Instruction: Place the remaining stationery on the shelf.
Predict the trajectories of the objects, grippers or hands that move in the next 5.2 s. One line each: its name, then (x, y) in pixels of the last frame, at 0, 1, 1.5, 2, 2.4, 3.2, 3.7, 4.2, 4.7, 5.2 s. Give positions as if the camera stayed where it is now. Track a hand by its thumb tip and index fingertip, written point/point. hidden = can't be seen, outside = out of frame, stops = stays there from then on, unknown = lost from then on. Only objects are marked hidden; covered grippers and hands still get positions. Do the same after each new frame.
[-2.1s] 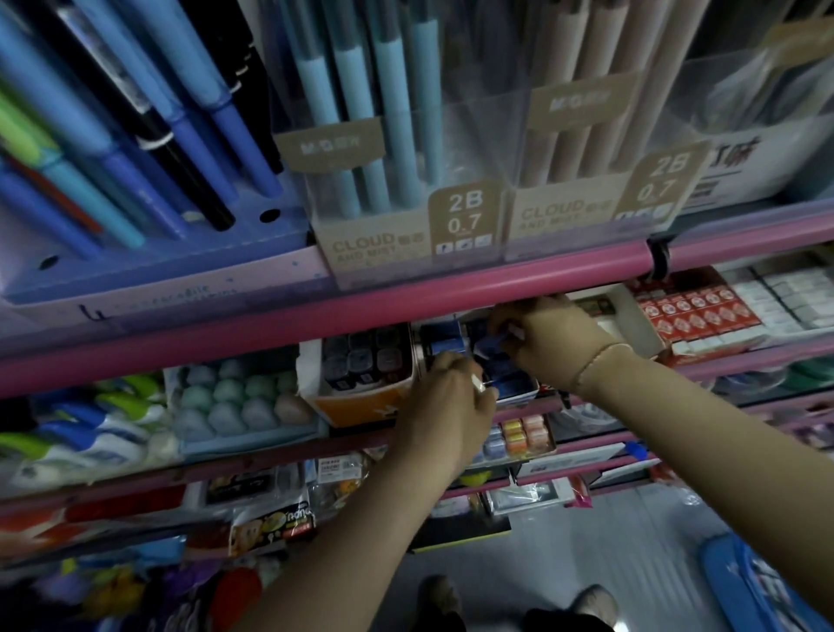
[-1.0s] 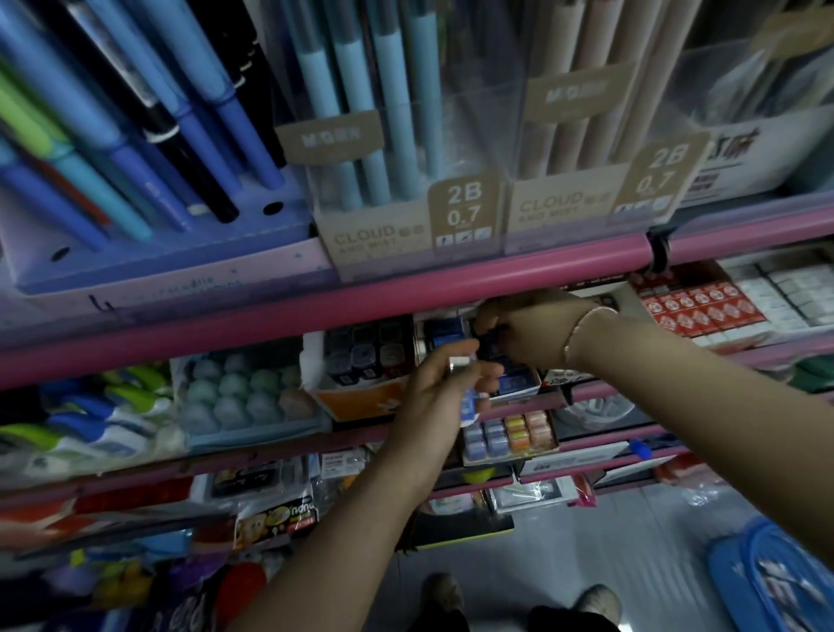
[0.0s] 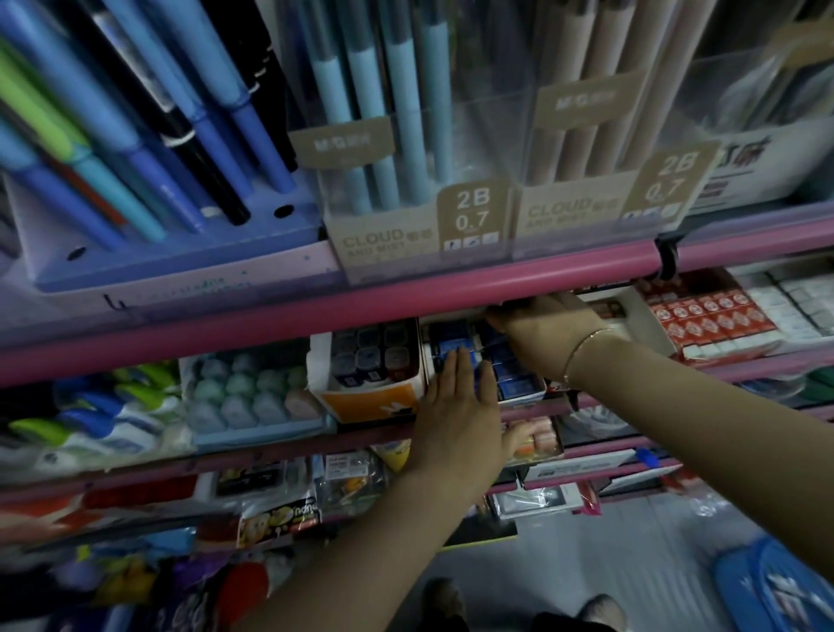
left hand: (528, 415)/(485, 350) (490, 393)/(474, 349) (452, 369)/(444, 360) (468, 376)/(438, 357) (485, 418)/(469, 335) outside (815, 601)/(828, 612) (758, 601)/(811, 611) (762, 607)/(802, 612) (779, 627)/(799, 598)
right hand: (510, 325)/(470, 298) (496, 330)/(475, 314) (497, 399)/(491, 353) (500, 405)/(493, 335) (529, 404)/(535, 374) outside outside outside outside/(807, 630) outside/(812, 619)

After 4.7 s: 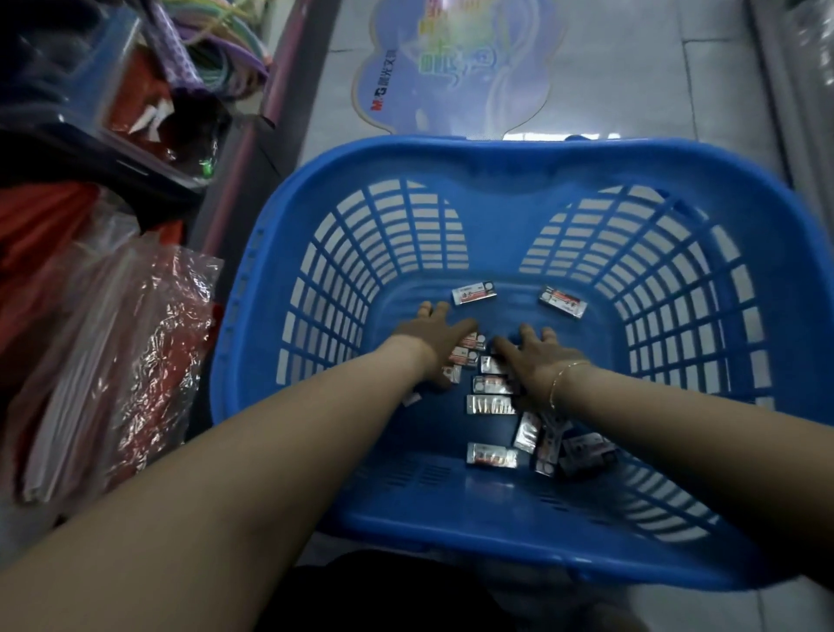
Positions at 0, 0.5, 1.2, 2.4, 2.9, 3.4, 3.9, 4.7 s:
bunch of white, red and black erasers: (461, 353) (466, 358) (424, 326) hidden hidden hidden hidden hidden
bunch of white, red and black erasers: (498, 371) (493, 365) (557, 334) hidden hidden hidden hidden hidden
left hand: (448, 385)/(470, 324) (480, 380)/(452, 313) (451, 310)/(447, 300) unknown
right hand: (520, 394)/(493, 338) (496, 389)/(481, 319) (540, 306)/(534, 295) unknown

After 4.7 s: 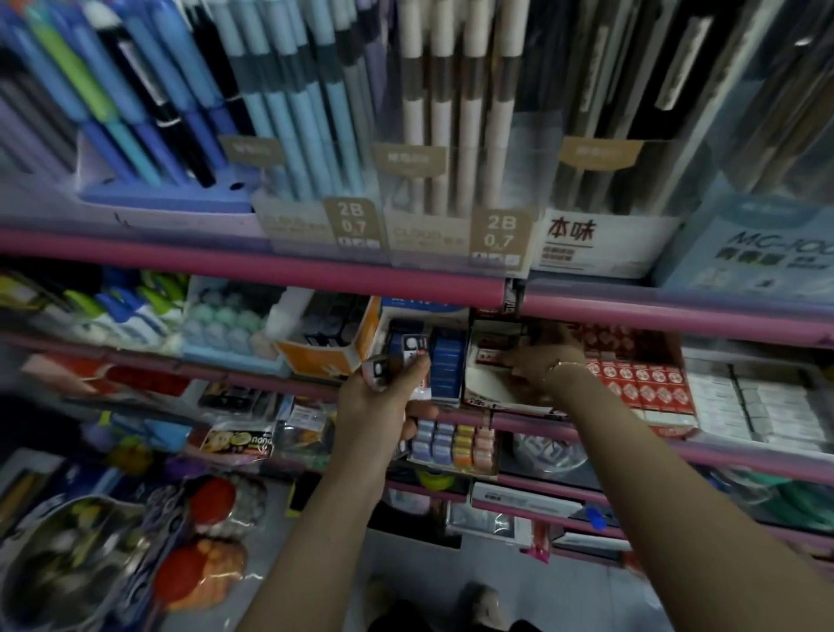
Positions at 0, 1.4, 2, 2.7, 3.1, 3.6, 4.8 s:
bunch of white, red and black erasers: (401, 365) (455, 357) (456, 356) (453, 356) (472, 361) (456, 358) (475, 371)
bunch of white, red and black erasers: (519, 361) (514, 360) (493, 361) (542, 376) (539, 367) (526, 366) (507, 363)
left hand: (424, 358)/(416, 361) (472, 375)/(474, 373) (476, 379)/(474, 373) (464, 327)/(475, 323) (501, 338)/(515, 326) (494, 349)/(488, 351) (493, 379)/(491, 369)
right hand: (499, 353)/(511, 343) (508, 370)/(510, 361) (486, 380)/(489, 354) (502, 345)/(515, 352) (490, 373)/(496, 375) (502, 396)/(500, 372) (488, 382)/(500, 373)

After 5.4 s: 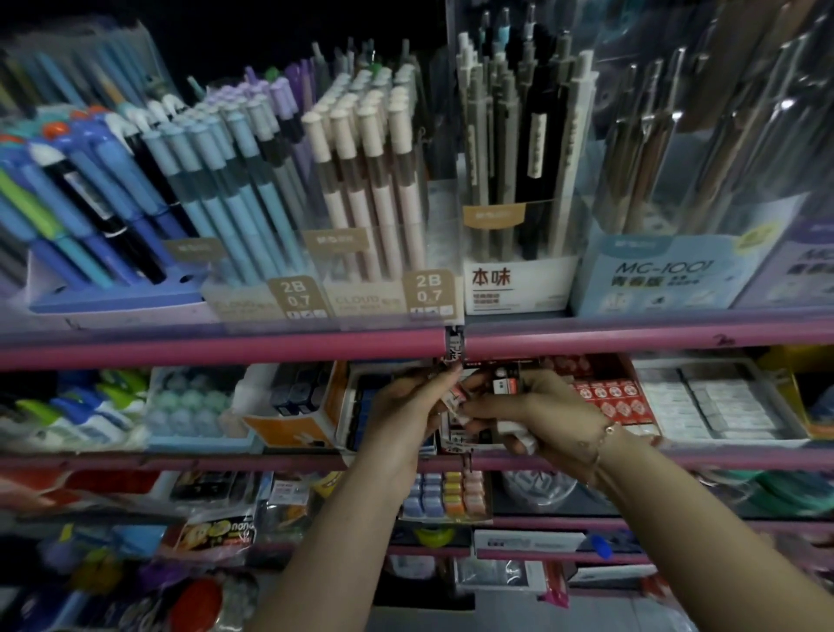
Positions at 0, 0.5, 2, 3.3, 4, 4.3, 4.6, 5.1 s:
bunch of white, red and black erasers: (452, 399) (489, 403) hidden (472, 411) hidden hidden hidden hidden
bunch of white, red and black erasers: (506, 404) (541, 408) (550, 389) (553, 398) (586, 394) (572, 399) (551, 393) (522, 399)
left hand: (462, 365)/(462, 372) (492, 407)/(485, 410) (512, 399)/(504, 376) (443, 406)/(444, 395) (510, 412)/(502, 407) (502, 407)/(493, 409) (498, 407)/(495, 407) (489, 409)/(490, 400)
right hand: (461, 413)/(461, 407) (500, 382)/(504, 385) (526, 379)/(536, 373) (548, 394)/(543, 367) (577, 390)/(580, 379) (568, 409)/(555, 388) (545, 380)/(553, 361) (523, 400)/(526, 382)

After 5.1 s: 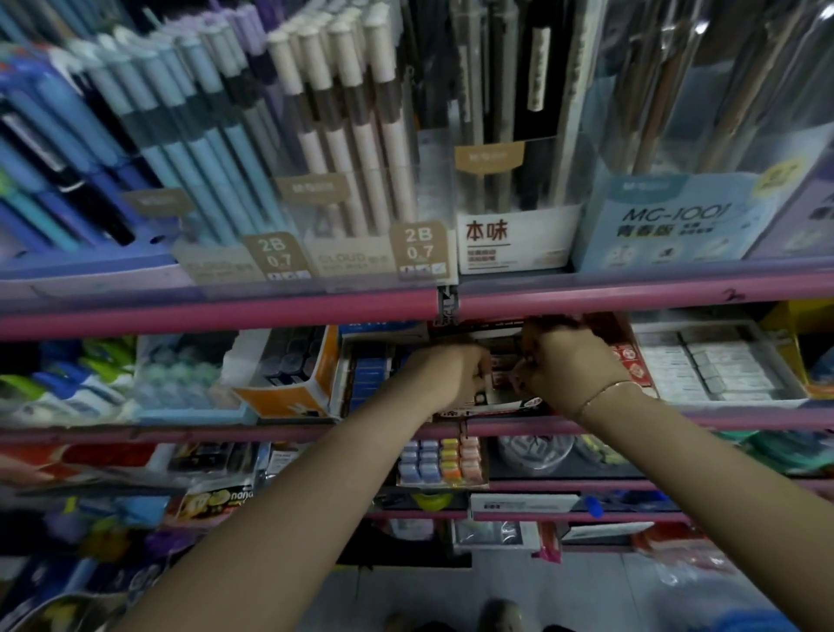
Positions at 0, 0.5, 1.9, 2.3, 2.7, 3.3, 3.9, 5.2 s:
bunch of white, red and black erasers: (519, 365) (496, 367) hidden hidden hidden hidden hidden hidden
left hand: (485, 376)/(486, 367) (475, 384)/(486, 376) outside outside outside outside outside outside
right hand: (520, 366)/(523, 348) (509, 366)/(505, 363) outside outside outside outside outside outside

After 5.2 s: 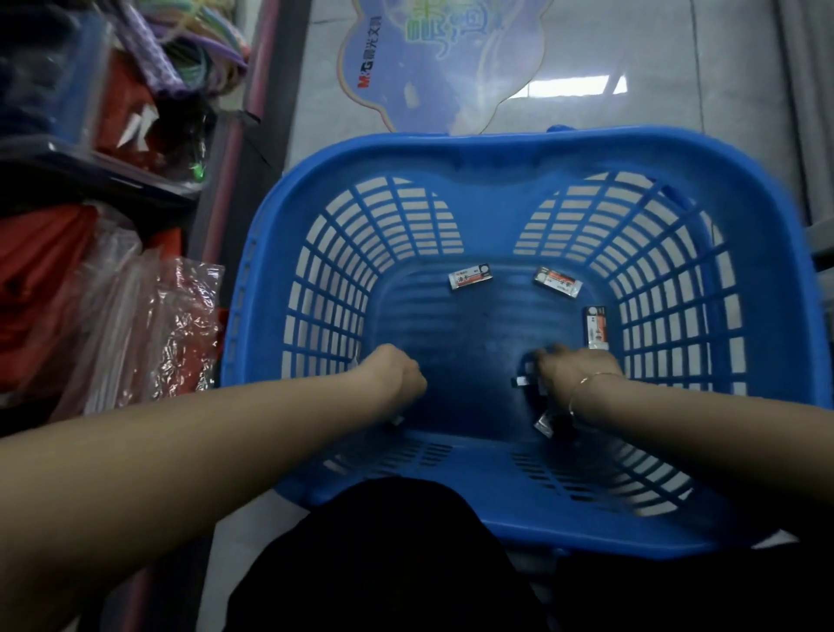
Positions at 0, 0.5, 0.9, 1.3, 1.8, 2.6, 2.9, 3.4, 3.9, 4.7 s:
handful of sleeved white erasers: (404, 404) (411, 403) (421, 365) hidden hidden hidden hidden hidden hidden hidden
handful of sleeved white erasers: (532, 378) (533, 356) (519, 333) hidden hidden hidden hidden hidden hidden hidden
left hand: (403, 407)/(398, 388) (407, 401)/(409, 396) (439, 370)/(433, 364) unknown
right hand: (549, 387)/(539, 359) (542, 355)/(532, 332) (522, 339)/(511, 317) unknown

